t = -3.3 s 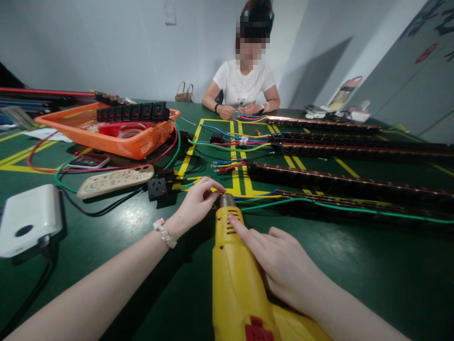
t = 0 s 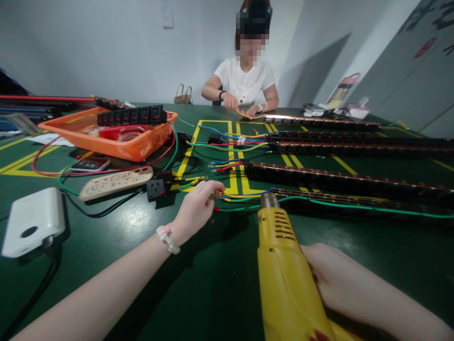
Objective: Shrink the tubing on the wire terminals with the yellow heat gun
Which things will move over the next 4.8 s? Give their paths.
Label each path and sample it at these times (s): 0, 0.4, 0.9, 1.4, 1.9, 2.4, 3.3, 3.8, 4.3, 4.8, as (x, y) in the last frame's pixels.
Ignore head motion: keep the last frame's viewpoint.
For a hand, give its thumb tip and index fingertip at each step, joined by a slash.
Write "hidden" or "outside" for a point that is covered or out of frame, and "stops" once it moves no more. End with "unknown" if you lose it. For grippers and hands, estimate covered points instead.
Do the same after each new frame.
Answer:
yellow heat gun: (287, 281) (284, 282) (285, 287) (285, 286) (284, 284) (256, 281) (235, 274) (253, 276) (285, 276) (286, 273)
left hand: (206, 199)/(224, 192) (211, 197)/(224, 191) (213, 198)/(223, 194) (213, 199)/(223, 195) (215, 198)/(224, 193) (217, 189)/(222, 190) (212, 181)/(212, 177) (212, 181)/(213, 181) (213, 182)/(214, 185) (213, 184)/(215, 187)
right hand: (294, 275)/(282, 278) (307, 269)/(293, 275) (315, 275)/(303, 284) (314, 271)/(299, 281) (308, 270)/(301, 283) (275, 260)/(273, 265) (255, 248)/(254, 249) (272, 250)/(271, 256) (307, 252)/(298, 260) (304, 253)/(286, 205)

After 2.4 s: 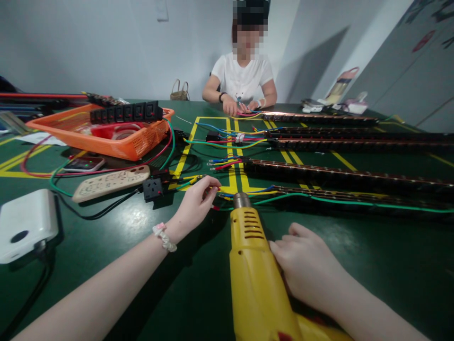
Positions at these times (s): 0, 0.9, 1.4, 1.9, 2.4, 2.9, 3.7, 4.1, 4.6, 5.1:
yellow heat gun: (257, 280) (236, 274) (254, 275) (287, 275) (287, 272) (273, 273) (249, 275) (229, 273) (253, 273) (286, 266)
left hand: (216, 188)/(222, 189) (211, 180)/(211, 176) (211, 180)/(212, 180) (212, 181)/(213, 183) (212, 183)/(214, 186) (211, 184)/(215, 187) (210, 184)/(215, 186) (211, 180)/(213, 182) stops
right hand: (277, 259)/(274, 264) (255, 248)/(255, 249) (273, 249)/(272, 255) (309, 250)/(300, 259) (305, 252)/(287, 204) unknown

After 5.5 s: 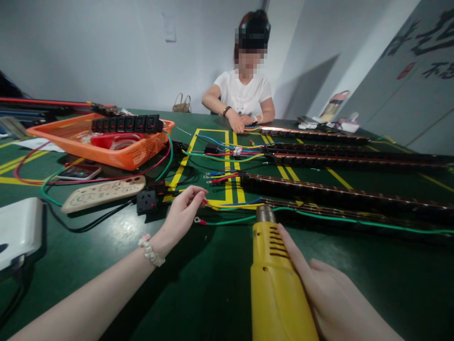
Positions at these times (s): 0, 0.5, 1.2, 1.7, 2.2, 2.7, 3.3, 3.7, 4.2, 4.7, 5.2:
yellow heat gun: (279, 289) (278, 291) (265, 291) (223, 294) (219, 295) (225, 294) (274, 285) (273, 285) (271, 287) (244, 290) (228, 293)
left hand: (205, 192)/(208, 194) (208, 197)/(212, 205) (209, 196)/(213, 206) (208, 195)/(213, 203) (211, 198)/(215, 206) (210, 198)/(214, 208) (208, 196)/(213, 202) (206, 193)/(210, 202) (200, 199)/(205, 199) stops
right hand: (299, 279)/(280, 226) (298, 277)/(278, 223) (290, 277)/(267, 222) (256, 277)/(228, 222) (252, 278)/(223, 223) (258, 281)/(229, 224) (294, 265)/(275, 218) (297, 266)/(278, 217) (300, 265)/(268, 220) (270, 263)/(239, 222) (254, 264)/(224, 224)

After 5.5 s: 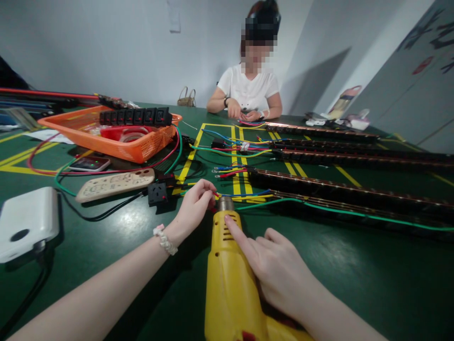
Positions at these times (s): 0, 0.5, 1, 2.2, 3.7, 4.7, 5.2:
yellow heat gun: (232, 283) (243, 281) (274, 277) (268, 282) (240, 288) (283, 283) (280, 283)
right hand: (256, 258)/(227, 217) (267, 258)/(238, 219) (297, 257)/(270, 216) (289, 262)/(261, 221) (261, 261)/(234, 228) (304, 258)/(277, 226) (302, 262)/(273, 229)

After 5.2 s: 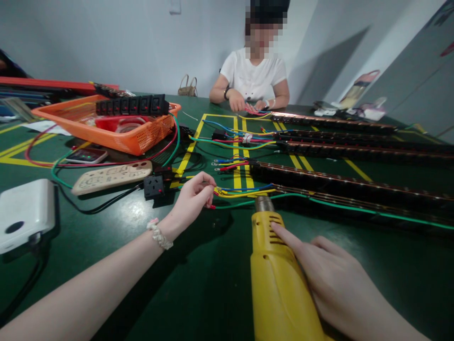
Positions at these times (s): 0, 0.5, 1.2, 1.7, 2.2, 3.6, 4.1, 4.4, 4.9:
yellow heat gun: (279, 282) (253, 286) (240, 283) (260, 277) (277, 280) (242, 291) (241, 288) stops
right hand: (304, 261)/(273, 226) (278, 261)/(246, 227) (266, 257)/(236, 225) (286, 254)/(256, 223) (303, 254)/(274, 221) (265, 255)/(237, 220) stops

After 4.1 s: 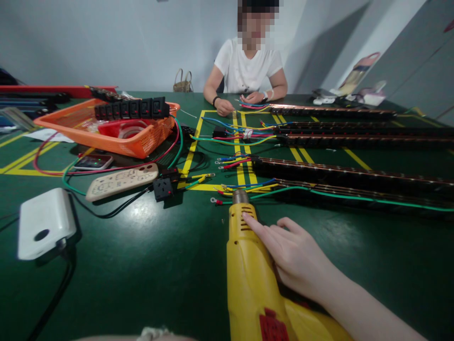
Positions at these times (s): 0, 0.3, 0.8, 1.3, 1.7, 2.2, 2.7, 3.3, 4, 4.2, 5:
yellow heat gun: (253, 276) (253, 277) (252, 275) (252, 276) (284, 274) (291, 273) (267, 272) (246, 273) (248, 271) (248, 270) (288, 262)
right hand: (273, 245)/(245, 216) (273, 245)/(245, 215) (273, 246)/(244, 216) (269, 246)/(243, 218) (304, 246)/(278, 216) (312, 247)/(284, 217) (289, 249)/(261, 221) (267, 246)/(239, 220) (270, 247)/(243, 217) (271, 246)/(242, 217) (312, 239)/(286, 210)

